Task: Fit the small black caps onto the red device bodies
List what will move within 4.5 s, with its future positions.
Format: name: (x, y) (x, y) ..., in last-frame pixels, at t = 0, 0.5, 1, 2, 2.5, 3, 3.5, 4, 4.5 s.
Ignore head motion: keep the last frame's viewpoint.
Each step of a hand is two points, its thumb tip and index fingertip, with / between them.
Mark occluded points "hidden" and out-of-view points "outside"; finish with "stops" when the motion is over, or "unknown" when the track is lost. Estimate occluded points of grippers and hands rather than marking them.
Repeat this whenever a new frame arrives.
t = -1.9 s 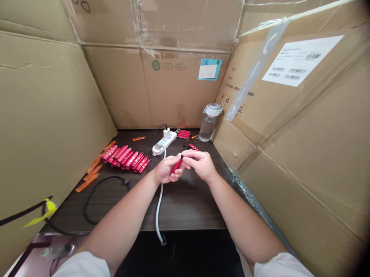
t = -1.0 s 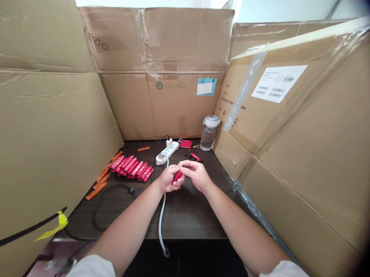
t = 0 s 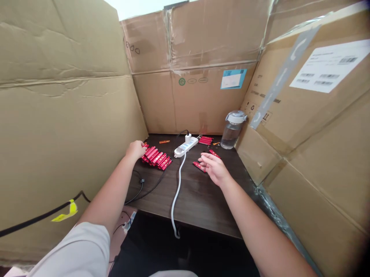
red device body: (199, 166) (199, 166) (199, 166) (201, 166) (204, 170) (201, 165) (197, 160) (195, 163) (190, 157)
left hand: (147, 147)/(145, 147) (148, 150)/(146, 150) (173, 137)/(174, 138) (196, 164)/(197, 165) (198, 169)/(205, 169) (199, 170)/(205, 171) (199, 160)/(197, 160) (197, 164)/(200, 162) (193, 155)/(195, 157)
right hand: (201, 156)/(202, 154) (200, 159)/(201, 156) (200, 158)/(200, 157) (213, 163)/(211, 163) (212, 162)/(212, 161) (213, 158)/(212, 158) (205, 160)/(203, 155) (215, 151)/(213, 154) (212, 161)/(212, 160)

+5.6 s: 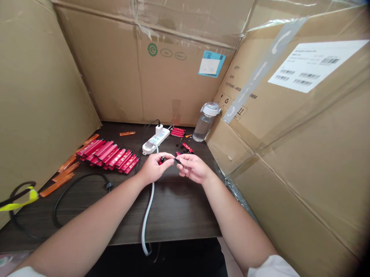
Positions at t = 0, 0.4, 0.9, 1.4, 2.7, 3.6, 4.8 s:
red device body: (161, 161) (161, 162) (160, 159) (166, 160) (170, 161) stops
small black cap: (177, 160) (176, 161) (176, 158) (181, 153) (177, 157) stops
left hand: (175, 160)/(175, 159) (173, 161)/(174, 162) (172, 158)/(171, 155) (175, 160)/(177, 157) (177, 163)/(175, 169) (178, 163)/(179, 162) (176, 164)/(178, 161)
right hand: (180, 160)/(177, 159) (178, 160)/(176, 161) (176, 158)/(176, 161) (182, 154)/(180, 148) (177, 159)/(178, 156) (178, 159)/(177, 160) (180, 162)/(180, 164)

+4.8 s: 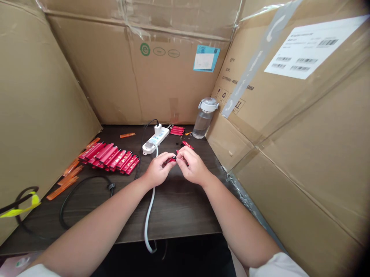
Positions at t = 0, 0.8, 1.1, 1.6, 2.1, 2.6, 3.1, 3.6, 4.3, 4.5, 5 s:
red device body: (170, 160) (170, 160) (170, 157) (161, 151) (162, 153) (161, 153) (160, 154) (161, 155) (164, 158) stops
small black cap: hidden hidden hidden hidden hidden hidden hidden (176, 142) (171, 155) stops
left hand: (176, 162)/(178, 159) (175, 161)/(178, 157) (175, 160)/(175, 155) (167, 151)/(166, 152) (169, 152)/(167, 153) (168, 152)/(167, 153) (168, 153)/(167, 155) (167, 154)/(167, 155) (171, 158)/(173, 153) stops
right hand: (179, 160)/(179, 162) (179, 159)/(178, 162) (181, 155)/(181, 157) (188, 153)/(184, 152) (175, 157)/(174, 156) (197, 143)/(195, 144) (183, 144)/(182, 143) (174, 143)/(176, 145) (172, 156)/(173, 160) (171, 155)/(170, 157) (170, 156)/(167, 152)

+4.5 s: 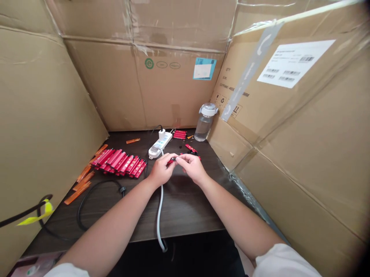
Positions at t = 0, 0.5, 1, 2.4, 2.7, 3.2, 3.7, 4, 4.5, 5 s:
left hand: (177, 162)/(179, 158) (177, 162)/(179, 156) (178, 162)/(180, 156) (175, 159)/(165, 168) (173, 161)/(167, 169) (175, 163)/(168, 170) (174, 165)/(169, 170) (174, 165)/(169, 169) stops
right hand: (177, 158)/(176, 160) (177, 159)/(173, 156) (177, 160)/(173, 156) (183, 164)/(181, 158) (180, 162)/(182, 157) (181, 156)/(179, 157) (178, 161)/(176, 157) (176, 164)/(175, 161) stops

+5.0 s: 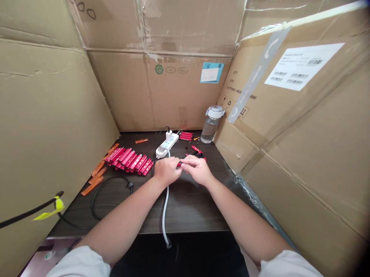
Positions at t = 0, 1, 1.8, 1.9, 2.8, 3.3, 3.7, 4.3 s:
red device body: (179, 165) (178, 166) (178, 166) (178, 165) (132, 152) (132, 152) hidden hidden
left hand: (180, 166)/(177, 167) (181, 166)/(177, 172) (182, 168)/(178, 172) (182, 167)/(182, 168) (134, 154)/(132, 153) (135, 154)/(131, 152) (153, 146)/(153, 146) (186, 158)/(186, 159)
right hand: (181, 165)/(178, 162) (183, 164)/(181, 161) (181, 165)/(181, 165) (183, 163)/(182, 163) (183, 159)/(184, 163) (198, 152)/(197, 153) (197, 156)/(197, 156) (192, 164)/(192, 163)

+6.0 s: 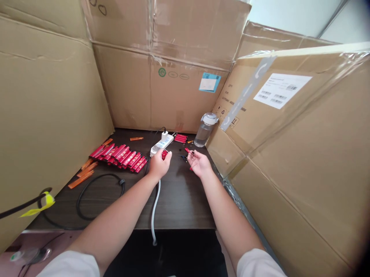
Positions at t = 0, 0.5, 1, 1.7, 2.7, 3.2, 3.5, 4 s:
red device body: (164, 155) (167, 156) (169, 157) (172, 161) stops
small black cap: hidden hidden (183, 153) (178, 158) stops
left hand: (170, 152)/(167, 158) (173, 156)/(169, 161) (175, 157)/(172, 161) (182, 162)/(177, 166) (182, 162)/(183, 159) (182, 162)/(183, 161) (183, 162)/(184, 163) (183, 163)/(185, 163)
right hand: (193, 150)/(189, 152) (183, 159)/(184, 161) (183, 153)/(182, 157) (180, 157)/(179, 158) (182, 157)/(180, 156) (181, 159)/(179, 159) (181, 160)/(179, 160) (181, 163)/(178, 162)

